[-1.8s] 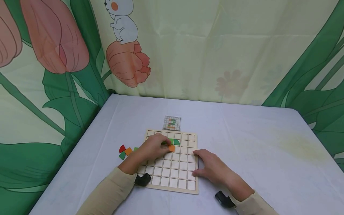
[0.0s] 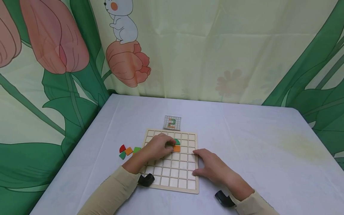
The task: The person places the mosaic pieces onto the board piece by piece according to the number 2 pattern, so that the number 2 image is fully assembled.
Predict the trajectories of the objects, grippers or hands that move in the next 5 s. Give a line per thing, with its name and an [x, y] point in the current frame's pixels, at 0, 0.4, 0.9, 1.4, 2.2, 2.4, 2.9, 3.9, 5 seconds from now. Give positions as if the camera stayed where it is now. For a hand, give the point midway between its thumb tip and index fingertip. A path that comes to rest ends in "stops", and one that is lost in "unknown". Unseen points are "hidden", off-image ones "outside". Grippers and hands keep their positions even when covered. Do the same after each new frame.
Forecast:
red quarter-circle tile: [122, 148] [122, 148] [122, 148] [122, 148] hidden hidden hidden [123, 148] [126, 143]
left hand: [177, 148] [176, 147] [170, 146] [157, 143] [137, 141] [132, 141] [126, 144] [126, 149] [129, 145]

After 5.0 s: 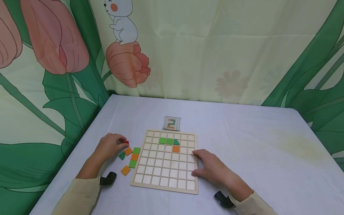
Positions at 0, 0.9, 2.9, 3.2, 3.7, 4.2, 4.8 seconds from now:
red quarter-circle tile: [126, 143] [130, 142] [164, 153] [170, 156] [172, 158] [174, 158] [175, 157]
left hand: [128, 145] [131, 143] [165, 154] [171, 157] [174, 159] [176, 158] [177, 158]

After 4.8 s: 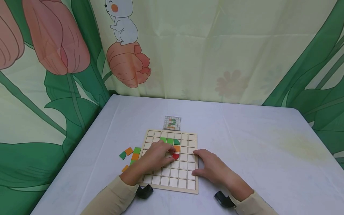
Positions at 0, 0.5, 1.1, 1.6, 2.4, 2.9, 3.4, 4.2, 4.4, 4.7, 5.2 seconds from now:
left hand: [178, 157] [178, 157] [178, 156] [173, 152] [147, 145] [140, 147] stops

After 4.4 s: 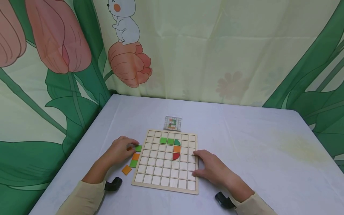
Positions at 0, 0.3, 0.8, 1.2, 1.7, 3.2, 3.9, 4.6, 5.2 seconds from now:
light green square tile: [138, 148] [138, 147] [140, 146] [143, 147] [152, 151] [162, 154] [166, 155] [169, 155] [169, 156]
left hand: [139, 149] [138, 148] [140, 148] [144, 149] [152, 152] [163, 154] [167, 155] [170, 156] [170, 156]

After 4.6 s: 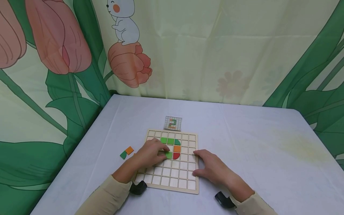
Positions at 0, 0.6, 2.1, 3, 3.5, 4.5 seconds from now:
left hand: [171, 156] [170, 156] [156, 150] [133, 150] [128, 154] [129, 151]

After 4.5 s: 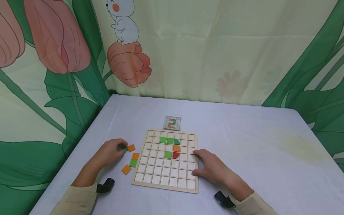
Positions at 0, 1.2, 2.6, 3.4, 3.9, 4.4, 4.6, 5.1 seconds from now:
dark green quarter-circle tile: [125, 149] [128, 149] [130, 148] [144, 146] [152, 148] [158, 150] stops
left hand: [128, 150] [132, 151] [134, 150] [148, 148] [157, 150] [162, 152] stops

